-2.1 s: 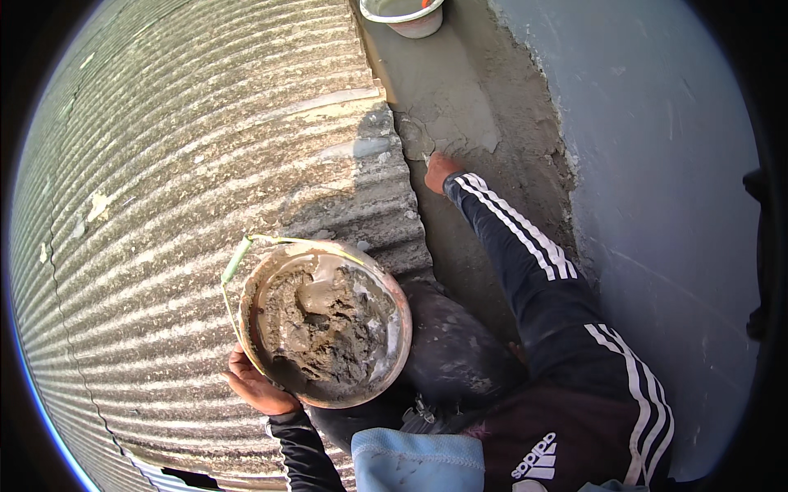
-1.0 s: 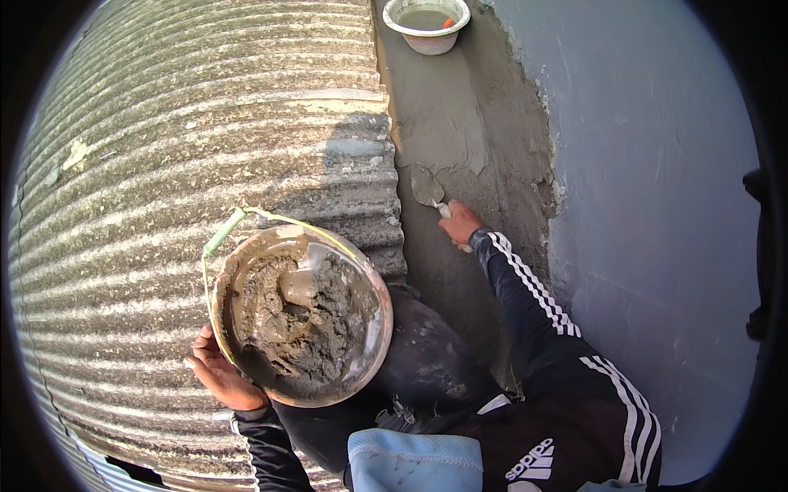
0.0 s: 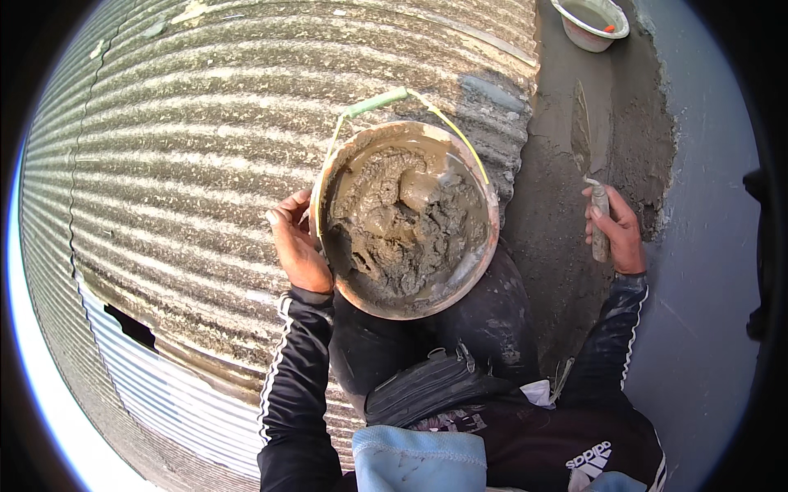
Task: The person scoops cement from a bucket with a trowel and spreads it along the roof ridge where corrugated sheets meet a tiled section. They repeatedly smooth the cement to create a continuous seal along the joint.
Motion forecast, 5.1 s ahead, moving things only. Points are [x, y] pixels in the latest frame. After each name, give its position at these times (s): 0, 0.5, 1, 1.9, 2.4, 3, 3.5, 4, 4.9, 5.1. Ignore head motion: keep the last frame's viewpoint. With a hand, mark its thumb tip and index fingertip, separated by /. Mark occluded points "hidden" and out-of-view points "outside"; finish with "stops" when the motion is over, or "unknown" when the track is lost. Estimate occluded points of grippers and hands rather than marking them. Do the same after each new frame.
cement bucket with yellow-green handle: [406, 219] [404, 221] [405, 220] [387, 225] [382, 227] [373, 226] [367, 220] [361, 220] [395, 216] [402, 219]
pointed masonry trowel: [589, 175] [408, 287] [436, 286] [549, 140] [543, 120] [535, 124] [578, 136] [524, 169] [468, 230] [424, 266]
left hand: [267, 215]/[305, 194] [266, 217]/[313, 194] [271, 235]/[307, 207] [297, 282]/[303, 255] [294, 281]/[292, 264] [297, 279]/[286, 269] [300, 272]/[286, 255] [288, 268]/[278, 252] [307, 269]/[314, 236] [299, 267]/[321, 227]
right hand: [590, 206]/[584, 194] [449, 310]/[467, 296] [481, 302]/[472, 313] [555, 155]/[560, 152] [553, 136]/[557, 132] [536, 143]/[541, 140] [576, 156]/[578, 153] [523, 194]/[528, 189] [519, 251]/[525, 225] [470, 277]/[483, 259]

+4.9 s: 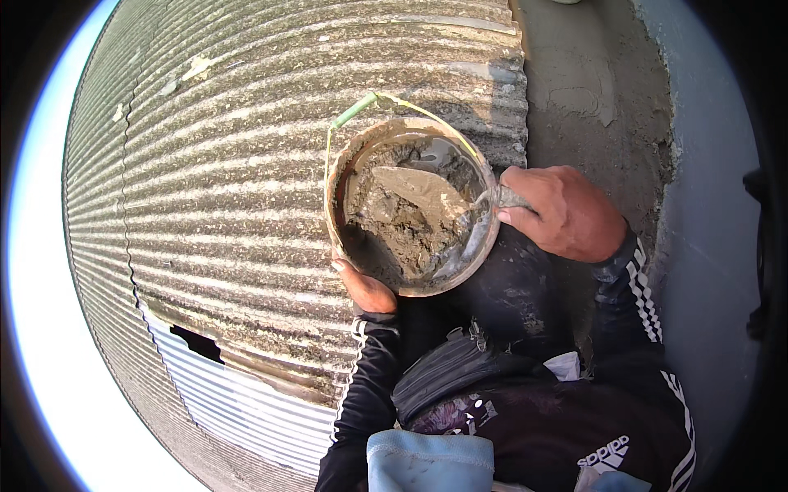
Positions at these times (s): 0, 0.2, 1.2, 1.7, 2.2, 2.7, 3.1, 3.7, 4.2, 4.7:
cement bucket with yellow-green handle: [411, 205] [414, 206] [397, 214] [375, 224] [367, 230] [367, 230] [363, 232] [371, 230] stops
pointed masonry trowel: [458, 202] [423, 242] [564, 121] [527, 96] [537, 93] [535, 73] [546, 67] [549, 124] [554, 94] [539, 122]
left hand: [337, 263]/[343, 236] [328, 262]/[346, 226] [302, 265]/[321, 234] [295, 273]/[285, 262] [294, 275]/[277, 263] [292, 271]/[290, 253] [285, 272]/[279, 266] [292, 268]/[288, 254] [293, 270]/[292, 255] [297, 265]/[285, 256]
right hand: [511, 212]/[516, 186] [467, 245]/[477, 226] [579, 157]/[585, 151] [539, 117]/[540, 113] [557, 119]/[557, 109] [547, 93]/[550, 89] [566, 81]/[564, 79] [563, 137]/[564, 136] [562, 106]/[561, 107] [547, 146]/[550, 141]

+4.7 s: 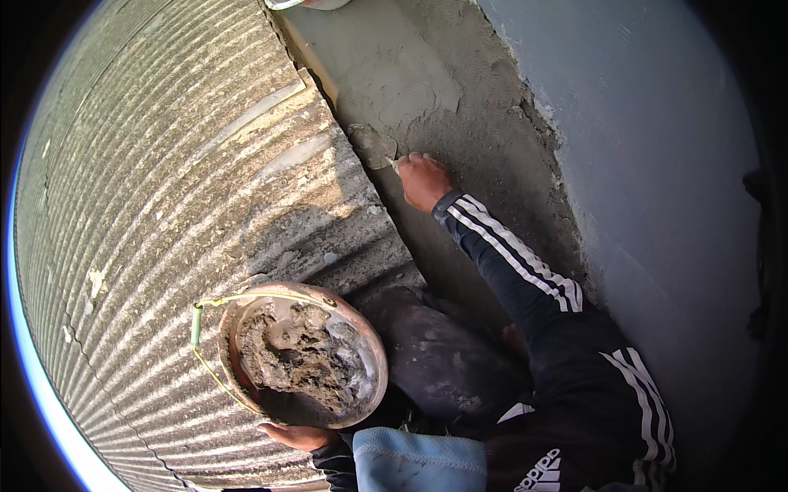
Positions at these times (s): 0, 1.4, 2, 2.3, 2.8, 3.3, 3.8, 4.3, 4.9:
pointed masonry trowel: [385, 157] [314, 415] [316, 435] [345, 379] [404, 200] [408, 210] [405, 207] [440, 198] [409, 187]
left hand: [264, 427]/[254, 419] [270, 431]/[260, 388] [270, 433]/[260, 388] [267, 430]/[261, 389] [265, 429]/[260, 409] [260, 431]/[256, 415] [261, 429]/[255, 417] [262, 426]/[258, 402] [260, 423]/[258, 403]
right hand: [408, 176]/[408, 167] [358, 406]/[358, 394] [359, 418]/[376, 408] [393, 354]/[397, 347] [436, 217]/[442, 209] [436, 228]/[439, 213] [431, 221]/[431, 208] [470, 222]/[468, 204] [436, 200]/[430, 189]

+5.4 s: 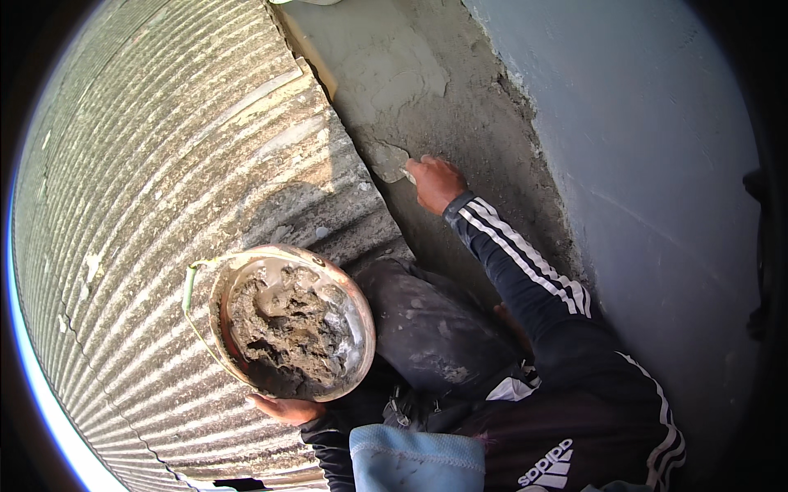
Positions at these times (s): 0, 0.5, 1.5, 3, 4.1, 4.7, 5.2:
cement bucket with yellow-green handle: [292, 323] [290, 324] [294, 321] [395, 205] [436, 178] [435, 193] [435, 193]
pointed masonry trowel: [399, 167] [390, 154] [424, 193] hidden hidden hidden hidden
left hand: [250, 398]/[248, 381] [249, 398]/[247, 383] [264, 376]/[261, 355] [342, 225]/[333, 196] [402, 215]/[394, 200] [321, 430]/[324, 452] [325, 433]/[326, 453]
right hand: [421, 176]/[417, 170] [415, 164]/[406, 154] [333, 244]/[352, 247] [443, 102]/[437, 117] [464, 94]/[474, 105] [301, 319]/[313, 304] [383, 244]/[414, 247]

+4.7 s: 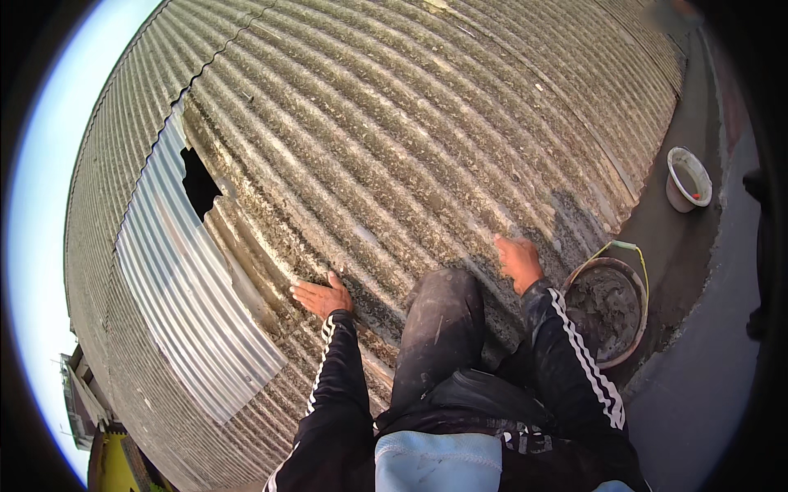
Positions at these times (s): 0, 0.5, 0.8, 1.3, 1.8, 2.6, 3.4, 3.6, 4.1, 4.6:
weathered corrugated roof sheet: [425, 197] [425, 197] [425, 197] [425, 197] [425, 197] [392, 225] [412, 211] [429, 220] [440, 214] [457, 217]
left hand: [329, 273]/[296, 280] [325, 278]/[293, 282] [330, 281]/[295, 284] [324, 281]/[290, 284] [323, 273]/[288, 278] [329, 292]/[320, 303] [324, 291]/[325, 304] [322, 289]/[321, 303] [320, 287]/[316, 300] [321, 281]/[318, 290]
right hand: [506, 245]/[510, 251] [543, 289]/[537, 311] [545, 299]/[538, 319] [539, 298]/[539, 324] [538, 319]/[534, 330] [545, 314]/[541, 330] [539, 315]/[540, 329] [537, 315]/[534, 330] [526, 308]/[525, 317] [541, 281]/[547, 283]

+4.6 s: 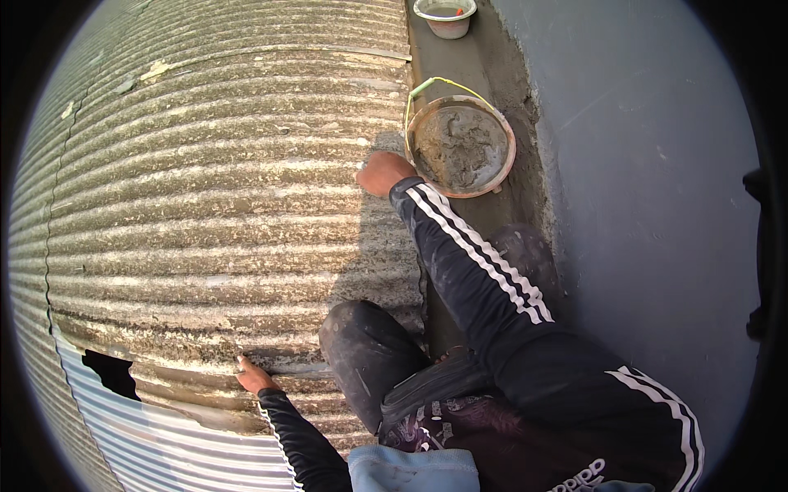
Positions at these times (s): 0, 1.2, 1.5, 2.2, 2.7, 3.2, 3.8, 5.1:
cement bucket with yellow-green handle: [461, 146] [462, 155] [443, 154] [320, 198] stops
pointed masonry trowel: hidden hidden hidden [475, 127] [472, 143] [424, 137] [442, 129] [445, 126]
left hand: [236, 353]/[247, 364] [410, 156]/[417, 165] [380, 168]/[392, 173] [238, 211]/[249, 226] [246, 203]/[256, 215] [246, 202]/[255, 216] [255, 192]/[260, 218] [249, 196]/[259, 210]
right hand: [367, 172]/[379, 171] [491, 103]/[494, 122] [469, 77]/[475, 105] [360, 165]/[377, 179] [478, 163]/[489, 160] [424, 154]/[433, 166] [469, 146]/[475, 143] [459, 158]/[459, 156]

